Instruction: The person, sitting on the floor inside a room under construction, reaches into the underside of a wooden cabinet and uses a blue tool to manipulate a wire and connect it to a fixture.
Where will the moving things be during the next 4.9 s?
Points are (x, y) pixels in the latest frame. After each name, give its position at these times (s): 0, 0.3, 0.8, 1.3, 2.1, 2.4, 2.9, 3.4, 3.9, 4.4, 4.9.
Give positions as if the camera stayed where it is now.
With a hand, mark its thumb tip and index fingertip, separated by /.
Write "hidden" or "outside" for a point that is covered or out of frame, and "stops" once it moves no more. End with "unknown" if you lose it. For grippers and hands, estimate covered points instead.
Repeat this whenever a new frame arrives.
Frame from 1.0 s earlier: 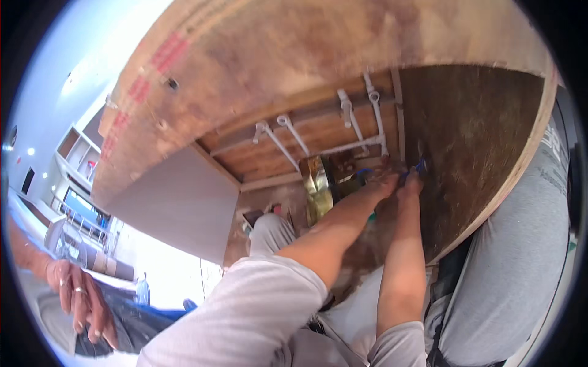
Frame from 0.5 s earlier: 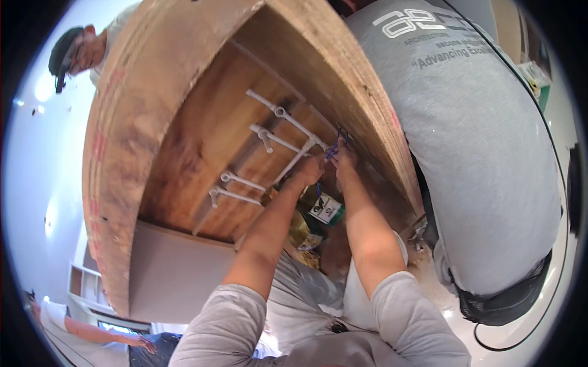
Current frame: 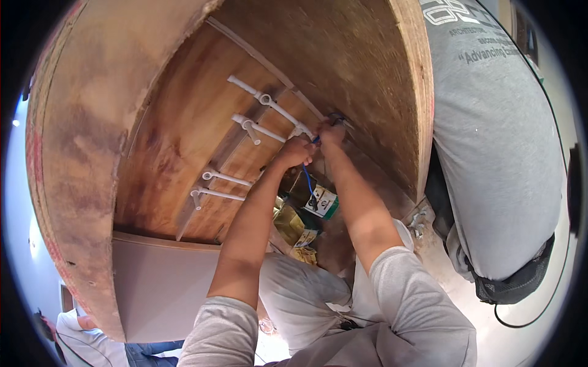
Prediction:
blue wire bundle: (314, 142) (327, 142) (314, 147) (323, 150) (316, 158) (318, 157) (313, 163) (312, 165) (295, 166) (303, 170) (300, 165)
left hand: (317, 144)/(310, 153) (324, 147)/(318, 149) (312, 153)/(313, 158) (319, 160)/(317, 156) (314, 163)/(317, 167) (316, 168)/(318, 176) (309, 183)/(310, 190) (306, 186)/(308, 191) (282, 179)/(282, 176) (300, 179)/(299, 186) (295, 176)/(295, 180)
right hand: (324, 117)/(324, 118) (340, 109)/(340, 114) (333, 113)/(333, 109) (334, 115)/(334, 113) (342, 111)/(332, 115) (339, 111)/(332, 114) (337, 111)/(332, 113) (330, 115)/(328, 116) (305, 135)/(301, 137) (322, 127)/(320, 131) (319, 125)/(315, 127)

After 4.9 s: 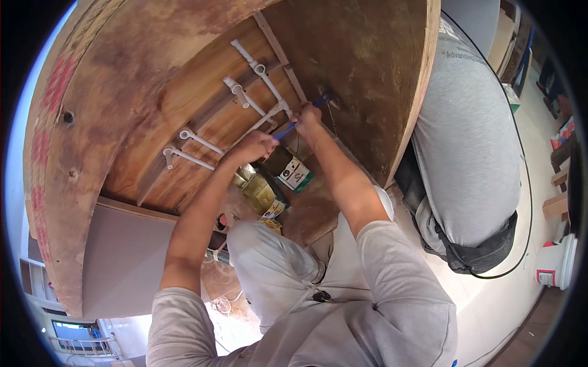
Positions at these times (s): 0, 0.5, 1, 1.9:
blue wire bundle: (287, 130) (292, 126) (292, 146) (292, 146)
left hand: (278, 141)/(278, 145) (273, 137)/(271, 139) (272, 141)/(266, 139) (228, 138)/(231, 132)
right hand: (306, 101)/(302, 101) (308, 99)/(297, 111) (262, 199)/(259, 192) (316, 166)/(312, 153)

